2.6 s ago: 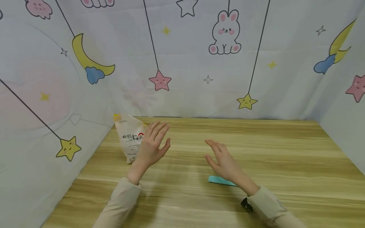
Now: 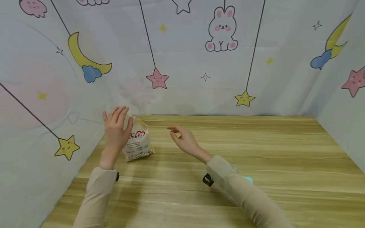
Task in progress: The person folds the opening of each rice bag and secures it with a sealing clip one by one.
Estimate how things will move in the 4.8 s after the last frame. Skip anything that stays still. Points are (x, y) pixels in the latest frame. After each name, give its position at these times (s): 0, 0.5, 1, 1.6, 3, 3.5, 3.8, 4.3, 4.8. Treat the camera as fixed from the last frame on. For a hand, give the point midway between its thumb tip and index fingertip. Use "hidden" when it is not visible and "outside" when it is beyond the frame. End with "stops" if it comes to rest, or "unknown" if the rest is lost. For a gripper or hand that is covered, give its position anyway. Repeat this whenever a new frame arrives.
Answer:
white rice bag: (136, 139) (136, 139) (136, 139) (130, 140) (130, 141) (129, 140) (130, 140) (131, 139) (134, 138)
left hand: (128, 113) (128, 113) (129, 112) (131, 115) (133, 120) (132, 121) (131, 120) (128, 119) (126, 117)
right hand: (166, 130) (158, 125) (150, 119) (140, 118) (136, 122) (136, 123) (136, 123) (137, 125) (138, 126)

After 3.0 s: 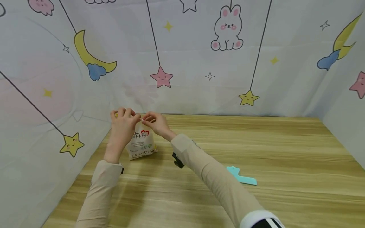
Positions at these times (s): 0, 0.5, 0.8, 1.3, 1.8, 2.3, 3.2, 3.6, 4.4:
left hand: (138, 119) (136, 119) (135, 118) (133, 117) (131, 116) stops
right hand: (140, 120) (140, 121) (140, 122) (141, 124) (143, 124) (143, 124) (144, 124) (145, 124) (151, 126)

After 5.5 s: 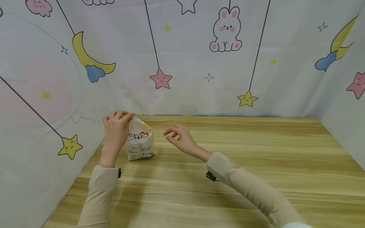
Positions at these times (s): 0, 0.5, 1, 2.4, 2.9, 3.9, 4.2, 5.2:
turquoise sealing clip: (217, 179) (217, 179) (217, 179) (217, 179) (217, 179) (217, 179) (217, 179) (228, 177)
right hand: (163, 136) (172, 143) (178, 146) (196, 154) (203, 158) (216, 171) (220, 173) (228, 173)

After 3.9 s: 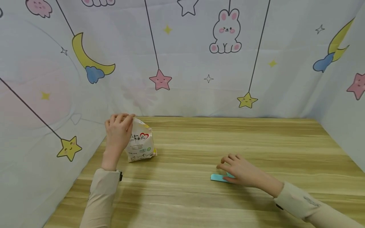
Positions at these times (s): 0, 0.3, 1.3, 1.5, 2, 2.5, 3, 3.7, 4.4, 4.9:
turquoise sealing clip: (227, 177) (227, 177) (232, 177) (231, 177) (231, 177) (228, 174) (224, 168) (215, 160) (211, 156) (209, 153)
right hand: (217, 172) (221, 173) (228, 174) (227, 172) (228, 170) (225, 168) (222, 162) (213, 158) (208, 154) (204, 148)

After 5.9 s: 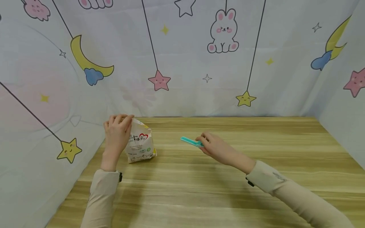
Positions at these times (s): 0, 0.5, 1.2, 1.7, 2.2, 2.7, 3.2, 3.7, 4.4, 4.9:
turquoise sealing clip: (198, 144) (195, 143) (188, 137) (182, 134) (177, 130) (173, 127) (166, 125) (159, 123) (153, 120) (150, 119)
right hand: (194, 144) (192, 144) (185, 138) (179, 134) (175, 129) (171, 125) (164, 121) (158, 119) (152, 116) (150, 115)

